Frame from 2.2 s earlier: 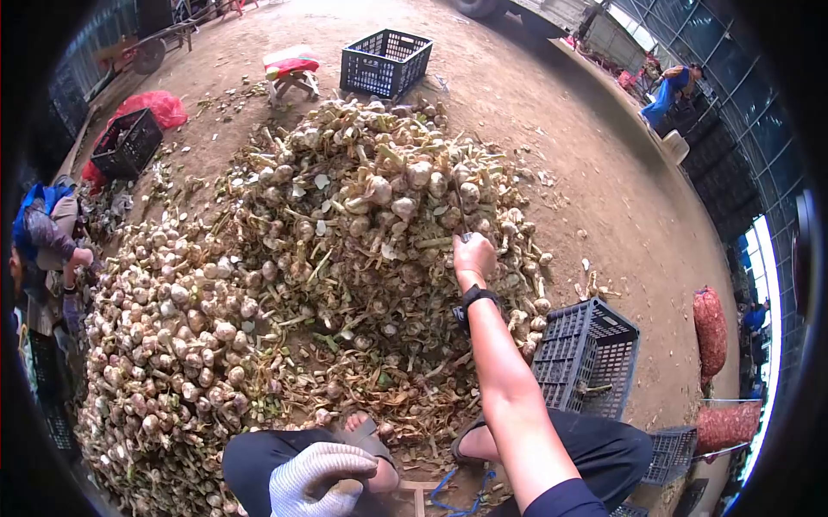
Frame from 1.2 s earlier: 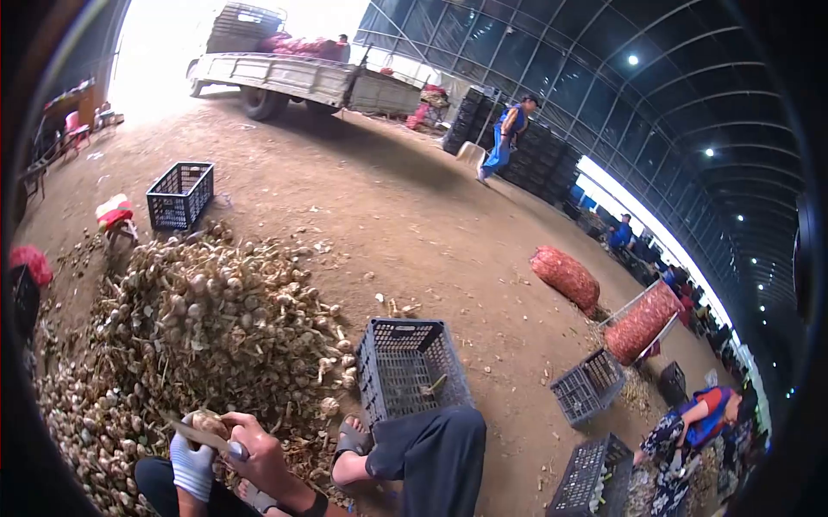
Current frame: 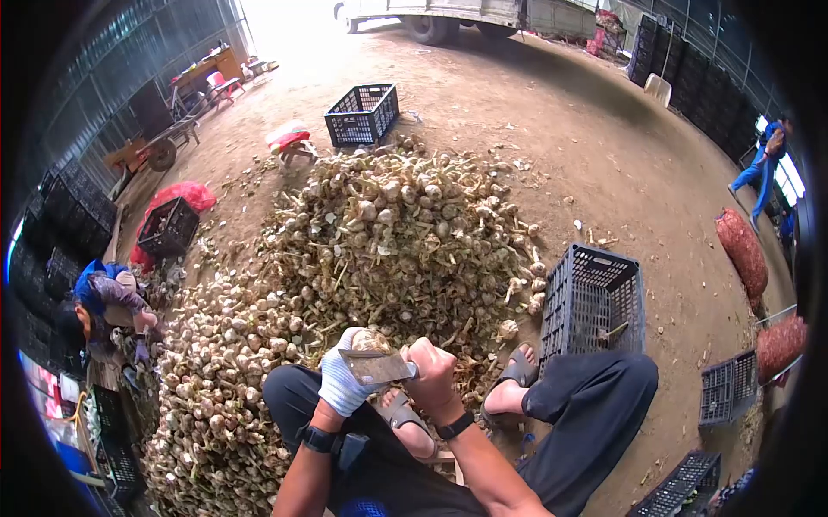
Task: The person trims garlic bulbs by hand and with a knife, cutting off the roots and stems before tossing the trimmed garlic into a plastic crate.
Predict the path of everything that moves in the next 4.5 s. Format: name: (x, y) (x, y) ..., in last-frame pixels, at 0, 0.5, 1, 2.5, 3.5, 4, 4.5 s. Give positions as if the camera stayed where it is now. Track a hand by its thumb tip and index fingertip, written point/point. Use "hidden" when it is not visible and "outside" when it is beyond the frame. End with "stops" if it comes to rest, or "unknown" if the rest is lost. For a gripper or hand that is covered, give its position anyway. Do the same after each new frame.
cleaver knife: (383, 367) (456, 328) (467, 294) (440, 331) (431, 312) (381, 354) (398, 353)
garlic bulb with long stem: (370, 344) (402, 351) (361, 343) hidden hidden hidden hidden
garlic bulb: hidden hidden hidden hidden (360, 231) (380, 327) (390, 337)
left hand: (395, 368)/(373, 336) (426, 369)/(408, 334) (387, 360)/(361, 315) (338, 237)/(333, 220) (359, 252)/(361, 216) (393, 363)/(384, 319) (405, 361)/(399, 337)
right hand: (401, 359)/(407, 358) (444, 348)/(448, 358) (428, 331)/(433, 346) (433, 354)/(435, 363) (425, 330)/(431, 340) (406, 356)/(417, 355) (417, 349)/(426, 354)

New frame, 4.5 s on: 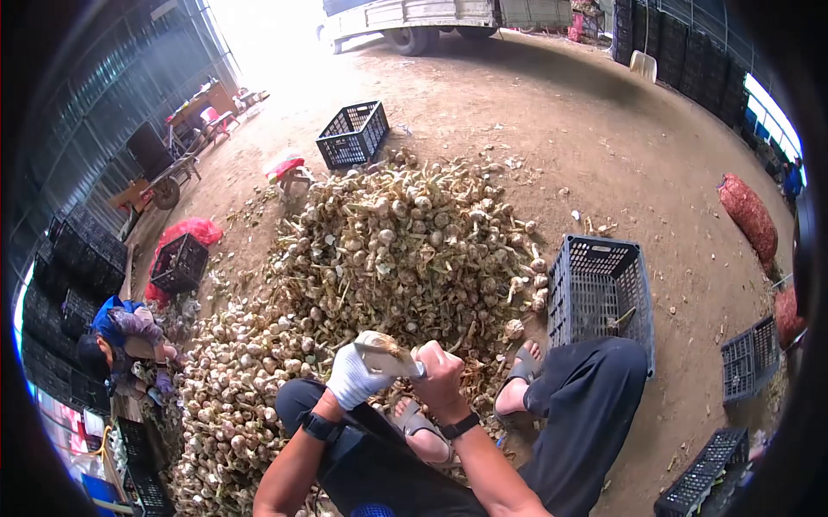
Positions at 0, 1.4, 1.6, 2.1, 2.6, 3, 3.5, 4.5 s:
cleaver knife: (392, 362) (405, 343) (403, 347) (435, 350) (454, 352) (451, 356) (446, 332) (382, 361)
garlic bulb: (382, 346) (369, 341) (367, 342) (251, 335) hidden hidden hidden hidden
garlic bulb: hidden hidden hidden hidden hidden (388, 238) (359, 241) (378, 339)
left hand: (397, 368)/(390, 346) (393, 340)/(385, 332) (388, 342)/(381, 333) (233, 335)/(244, 318) (344, 273)/(340, 264) (395, 248)/(380, 233) (361, 247)/(368, 236) (393, 360)/(393, 342)
right hand: (410, 356)/(419, 361) (407, 360)/(422, 360) (403, 362)/(420, 358) (442, 384)/(447, 388) (444, 369)/(447, 380) (441, 372)/(443, 382) (434, 352)/(435, 361) (408, 358)/(416, 358)

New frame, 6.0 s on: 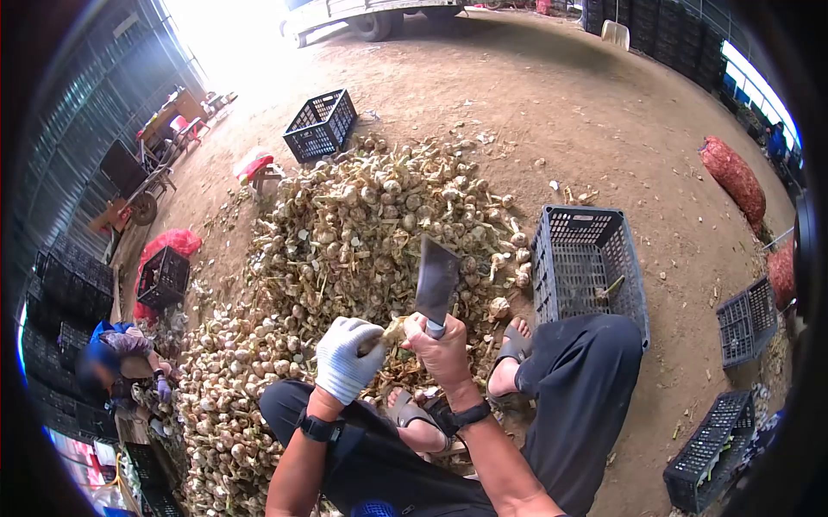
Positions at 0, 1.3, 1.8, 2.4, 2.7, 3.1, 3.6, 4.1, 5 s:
cleaver knife: (436, 286) (436, 340) (440, 349) (407, 277) (395, 283) (364, 348) (384, 340) (417, 301) (396, 329)
garlic bulb: hidden hidden hidden (369, 308) (350, 317) (359, 327) (364, 336) (375, 327) (351, 331)
left hand: (382, 344)/(380, 332) (284, 296)/(274, 283) (352, 254)/(341, 245) (343, 320)/(353, 301) (369, 335)/(359, 307) (382, 352)/(368, 320) (387, 357)/(376, 333) (392, 338)/(384, 306) (370, 331)/(366, 328)
right hand: (406, 324)/(412, 332) (428, 362)/(432, 374) (431, 368)/(433, 379) (387, 301)/(384, 316) (373, 319)/(379, 336) (388, 353)/(402, 351) (402, 340)/(408, 340) (400, 335)/(395, 342) (396, 352)/(407, 355)

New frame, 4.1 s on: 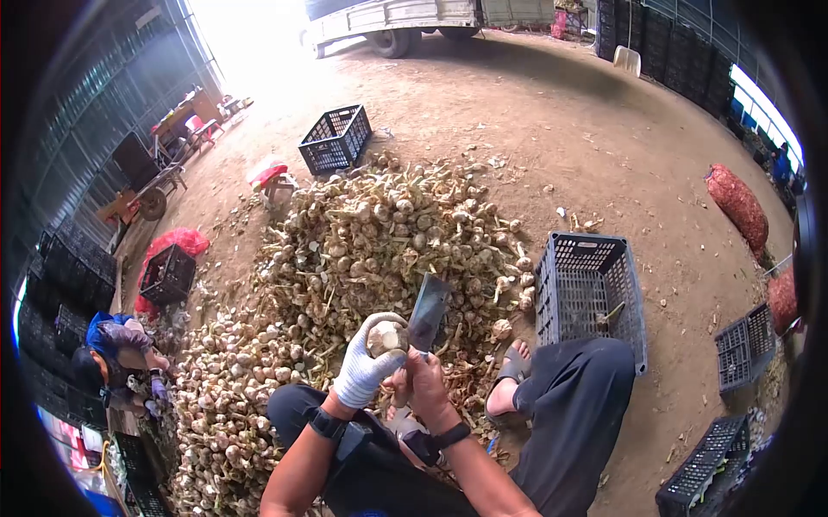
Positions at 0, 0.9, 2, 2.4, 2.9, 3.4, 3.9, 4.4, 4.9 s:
cleaver knife: (426, 318) (403, 344) (457, 366) (451, 359) (435, 314) (372, 359) (389, 357) (439, 317) (447, 302)
garlic bulb: (386, 340) (360, 343) hidden hidden hidden hidden hidden hidden hidden
garlic bulb: hidden hidden (391, 278) (401, 288) (328, 274) (370, 335) (373, 343) (386, 331) (378, 351)
left hand: (401, 351)/(396, 320) (379, 344)/(375, 341) (391, 293)/(398, 278) (405, 295)/(397, 279) (333, 276)/(341, 268) (385, 371)/(377, 330) (387, 364)/(382, 348) (404, 349)/(399, 317) (392, 358)/(391, 343)
right hand: (408, 350)/(402, 356) (402, 366)/(412, 369) (441, 383)/(441, 392) (436, 378)/(437, 389) (420, 339)/(423, 351) (395, 364)/(407, 362) (404, 356)/(413, 358) (415, 343)/(411, 349) (418, 341)/(418, 347)

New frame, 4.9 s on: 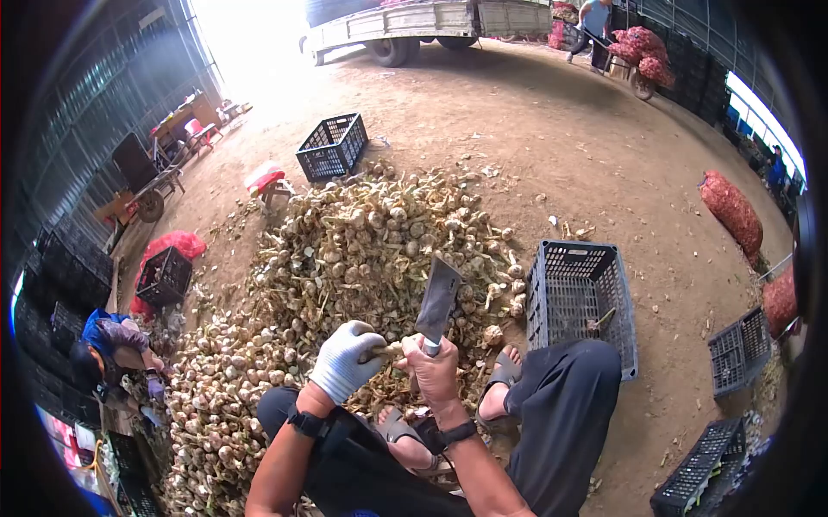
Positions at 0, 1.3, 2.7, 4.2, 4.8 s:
cleaver knife: (436, 305) (448, 358) (388, 326) (447, 310) (412, 314)
garlic bulb: hidden hidden (357, 314) (389, 332) (389, 355)
left hand: (382, 358)/(381, 343) (254, 369)/(253, 365) (362, 328)/(364, 316) (400, 349)/(403, 326) (399, 363)/(401, 336)
right hand: (408, 342)/(408, 348) (434, 376)/(433, 392) (390, 351)/(403, 348) (424, 337)/(417, 343) (399, 341)/(398, 349)

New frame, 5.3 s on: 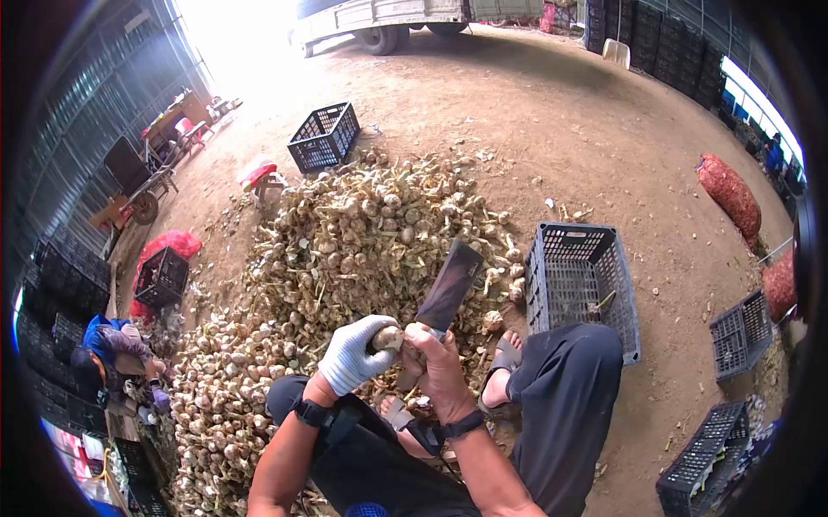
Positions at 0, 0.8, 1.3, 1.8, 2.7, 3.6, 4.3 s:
cleaver knife: (448, 292) (448, 288) (441, 290) (411, 311) (412, 348) (498, 296) (588, 255)
garlic bulb: (387, 340) (378, 322) (373, 335) (358, 326) (315, 309) hidden hidden
pale garlic bulb: (493, 321) (493, 321) (493, 321) (493, 321) (493, 321) (490, 317) (553, 287)
left hand: (392, 350)/(393, 323) (359, 320)/(385, 308) (385, 335)/(381, 324) (368, 325)/(362, 315) (324, 304)/(319, 299) (365, 369)/(362, 359) (443, 333)/(437, 311)
right hand: (414, 332)/(416, 338) (421, 320)/(408, 333) (411, 322)/(412, 327) (392, 336)/(396, 339) (409, 371)/(414, 377) (488, 310)/(499, 318) (565, 276)/(572, 285)

